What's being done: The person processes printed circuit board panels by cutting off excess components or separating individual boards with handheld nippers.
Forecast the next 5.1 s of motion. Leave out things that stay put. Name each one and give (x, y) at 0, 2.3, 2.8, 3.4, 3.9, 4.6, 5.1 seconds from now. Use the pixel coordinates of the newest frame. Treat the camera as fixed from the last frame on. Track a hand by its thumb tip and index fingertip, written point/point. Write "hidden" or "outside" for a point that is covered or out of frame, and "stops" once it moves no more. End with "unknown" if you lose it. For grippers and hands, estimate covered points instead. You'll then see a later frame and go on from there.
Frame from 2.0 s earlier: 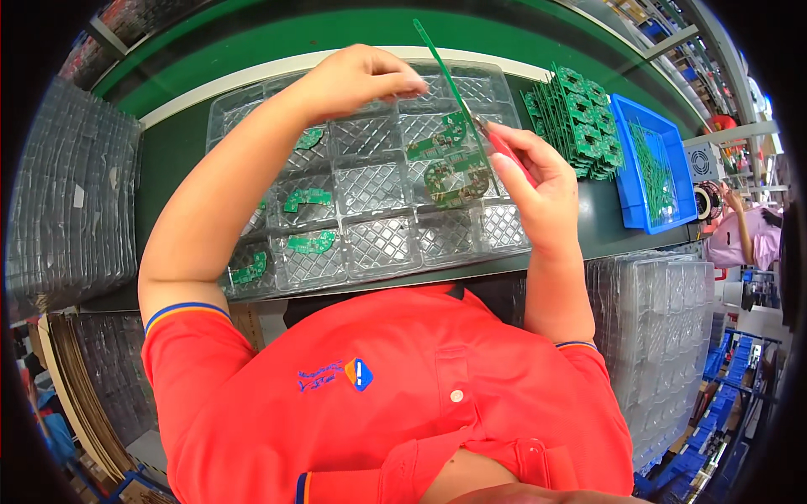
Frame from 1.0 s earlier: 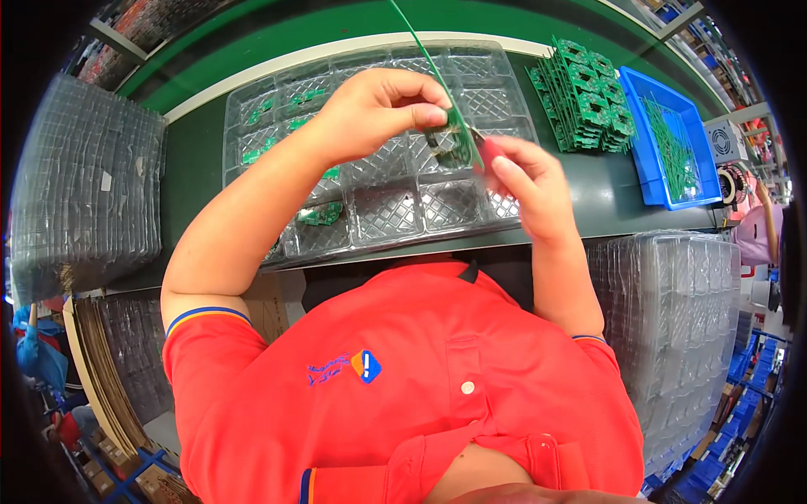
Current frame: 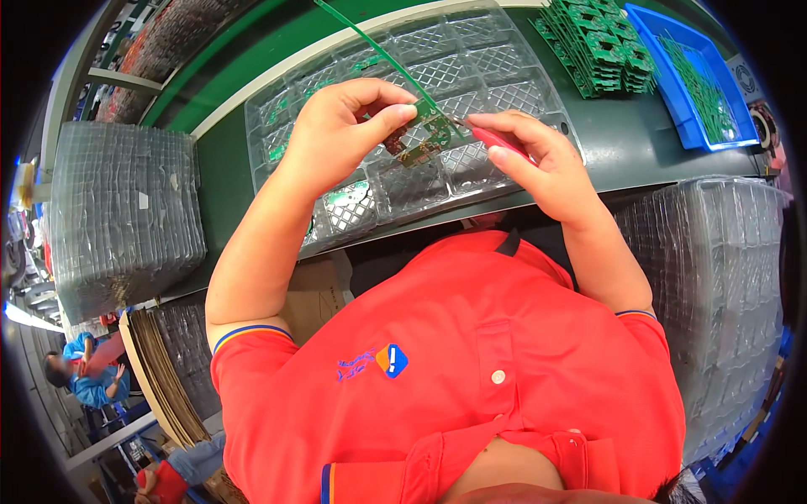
red-handled nippers: (492, 139) (675, 130) (613, 88) (619, 100) (611, 101) (655, 160) (654, 183)
green circuit board panel: hidden (584, 79) (515, 119) (517, 128) (513, 123) (458, 144) (438, 123)
green circuit board half panel: hidden hidden hidden hidden hidden (649, 145) (634, 134)
left hand: (410, 110)/(412, 106) (514, 39)/(505, 43) (484, 102)/(493, 87) (500, 118)/(500, 98) (493, 109)/(495, 92) (431, 95)/(471, 91) (442, 144)/(437, 100)
right hand: (497, 153)/(477, 122) (674, 129)/(665, 103) (573, 106)/(562, 76) (561, 115)/(565, 80) (555, 108)/(561, 84) (656, 131)/(643, 115) (656, 164)/(660, 152)

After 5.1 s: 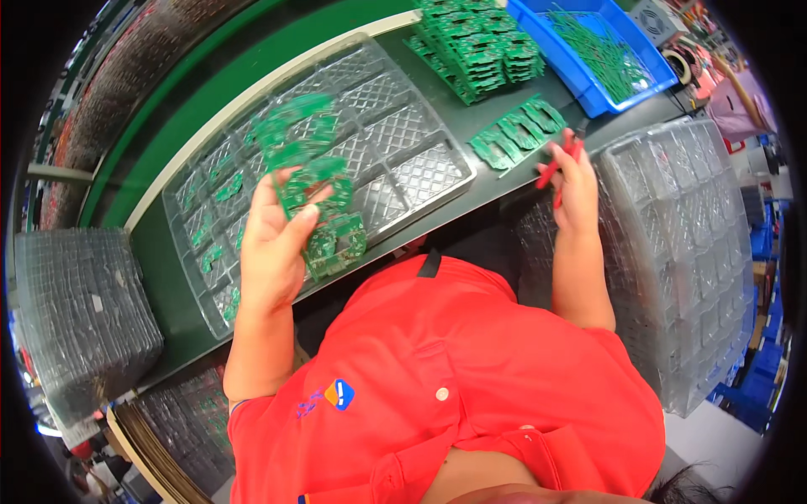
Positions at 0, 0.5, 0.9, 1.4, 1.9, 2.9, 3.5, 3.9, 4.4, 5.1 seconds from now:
red-handled nippers: (562, 164) (444, 195) (459, 134) (395, 184) (433, 145) (451, 94) (445, 148) (445, 164) (469, 152) (471, 125)
green circuit board panel: (310, 186) (400, 255) (373, 207) (348, 220) (425, 209) (418, 152) (409, 177) (409, 190) (427, 178) (425, 125)
small curved green circuit board: hidden hidden hidden hidden (319, 89) hidden (302, 90) (302, 90) (302, 90) hidden
small curved green circuit board: hidden hidden hidden hidden hidden hidden (361, 132) (347, 159) stops
left hand: (316, 207)/(308, 163) (378, 234)/(389, 199) (302, 172)/(317, 169) (301, 187)/(311, 179) (313, 88)/(326, 81) (326, 106)/(326, 107) (361, 108)/(368, 108) (358, 142)/(356, 137) (379, 181)/(371, 179) (349, 40)/(349, 37)
right hand: (559, 145)/(564, 130) (435, 238)/(423, 208) (441, 165)/(431, 146) (400, 202)/(372, 168) (447, 147)/(423, 142) (451, 108)/(441, 74) (450, 152)/(430, 132) (443, 173)/(431, 149) (460, 164)/(455, 132) (477, 125)/(459, 112)

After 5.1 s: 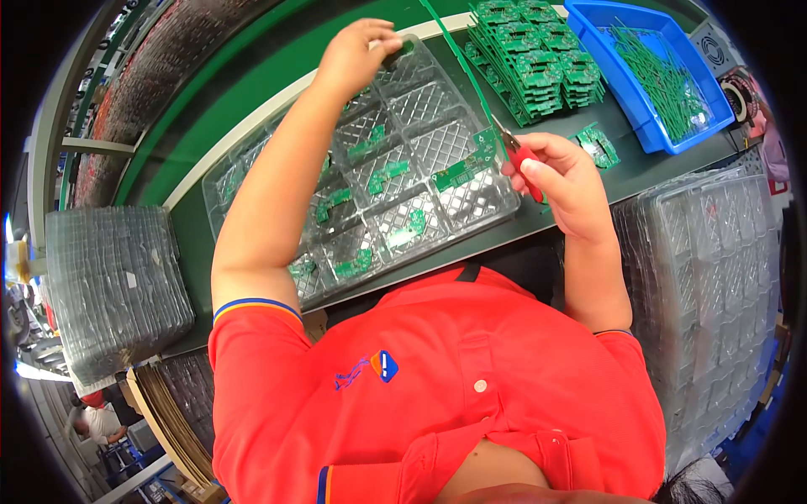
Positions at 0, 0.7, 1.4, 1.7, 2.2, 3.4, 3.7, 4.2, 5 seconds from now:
red-handled nippers: (521, 160) (529, 113) (505, 102) (429, 131) hidden (429, 183) (429, 183) (429, 183) (589, 221)
green circuit board panel: (473, 154) (458, 38) hidden hidden hidden hidden hidden hidden hidden
small curved green circuit board: (398, 52) hidden hidden hidden hidden (403, 79) (403, 79) (403, 79) hidden
small curved green circuit board: hidden (445, 100) hidden hidden hidden (417, 102) stops
left hand: (400, 46)/(401, 42) (444, 81)/(433, 88) (522, 180)/(476, 73) (407, 149)/(411, 123) (479, 184)/(466, 117) (402, 273)/(425, 242) (427, 278)/(445, 246) (370, 175)/(370, 151) (555, 219)/(562, 193)
right hand: (527, 162)/(510, 143) (528, 117)/(532, 92) (522, 98)/(494, 75) (458, 128)/(452, 99) (582, 128)/(550, 93) unknown

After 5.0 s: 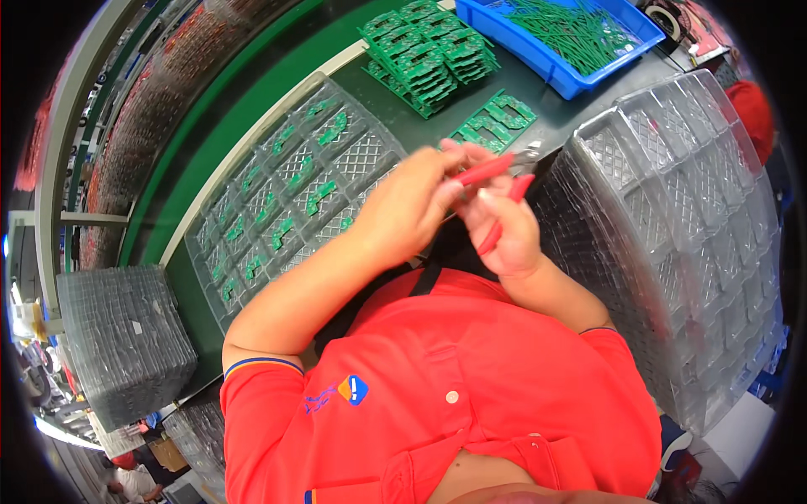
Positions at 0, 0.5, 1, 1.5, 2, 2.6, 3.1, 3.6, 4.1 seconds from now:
red-handled nippers: (501, 180) (531, 198) (524, 193) (487, 198) (363, 248) (361, 170) (352, 191) (365, 180) (497, 58)
green circuit board half panel: (489, 127) (489, 127) (486, 131) (367, 222) (348, 251) (323, 187) (288, 180) (264, 148) (301, 158)
left hand: (455, 188)/(457, 163) (439, 146)/(437, 125) (451, 136)/(443, 108) (287, 195)/(296, 187) (269, 244)/(280, 230) (216, 200)/(218, 162) (246, 220)/(262, 187) (262, 216)/(273, 184) (284, 229)/(290, 206)
right hand: (488, 192)/(464, 145) (517, 193)/(510, 189) (521, 185)/(508, 183) (478, 246)/(451, 162) (378, 282)/(329, 226) (356, 205)/(332, 150) (357, 201)/(326, 164) (363, 210)/(339, 164) (508, 46)/(487, 40)

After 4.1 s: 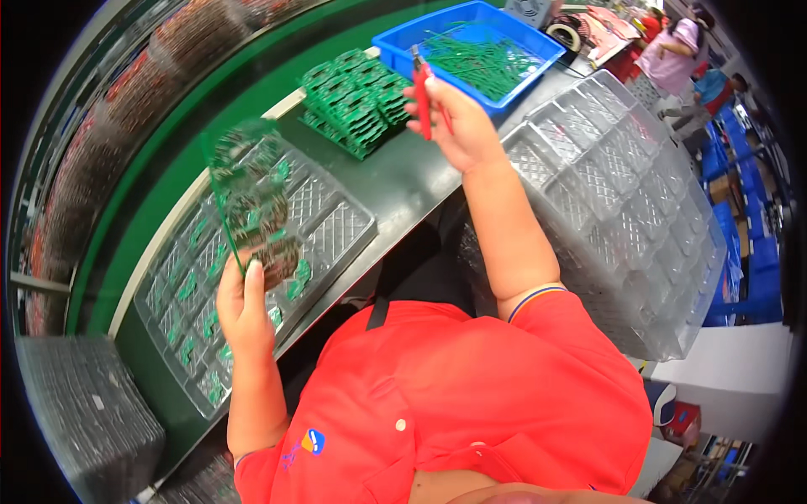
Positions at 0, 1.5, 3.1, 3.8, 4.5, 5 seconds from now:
red-handled nippers: (424, 96) (400, 194) (490, 257) (404, 235) (450, 165) (363, 183)
green circuit board half panel: (255, 202) (402, 243) (475, 292) (402, 271) (453, 218) (382, 240)
clear plastic compartment tray: (624, 202) (624, 202) (606, 192) (212, 221) (256, 265) (258, 263)
left hand: (251, 267)/(254, 245) (320, 164)/(331, 156) (508, 109)/(502, 111) (146, 381)/(144, 367) (184, 393)/(175, 382) (187, 388)/(172, 377)
right hand: (434, 84)/(415, 81) (414, 187)/(389, 194) (492, 279)/(478, 253) (415, 259)/(380, 236) (473, 180)/(439, 154) (375, 189)/(350, 170)

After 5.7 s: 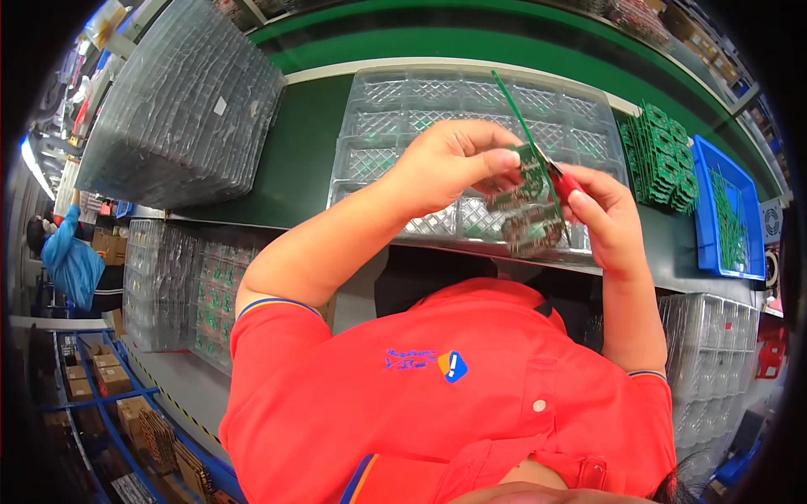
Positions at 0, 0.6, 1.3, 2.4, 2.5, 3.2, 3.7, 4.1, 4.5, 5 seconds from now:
red-handled nippers: (564, 185) (518, 120) (490, 112) (534, 189) (623, 185) (664, 227) (668, 234) (679, 245) (642, 194) (641, 191)
green circuit board half panel: (530, 202) (482, 142) (459, 146) hidden hidden hidden hidden hidden hidden hidden
green circuit board panel: (663, 154) (663, 154) (663, 154) (663, 154) (663, 154) (663, 154) (667, 145) (626, 146) (570, 190) (554, 178)
small curved green circuit board: hidden hidden hidden (395, 181) (367, 200) hidden hidden hidden (372, 215) (372, 215)
left hand: (509, 156)/(521, 155) (410, 80)/(416, 75) (431, 117)/(433, 119) (392, 171)/(383, 180) (360, 182)/(352, 187) (642, 121)/(637, 125) (648, 112)/(643, 114) (593, 108)/(604, 125) (552, 188)/(560, 178) (545, 183)/(554, 169)
right hand: (570, 196)/(553, 167) (516, 129)/(511, 103) (483, 120)/(482, 94) (542, 197)/(550, 166) (621, 195)/(633, 173) (657, 235)/(662, 223) (660, 240)/(665, 225) (682, 235)/(674, 224) (621, 199)/(604, 168) (591, 185)/(591, 163)

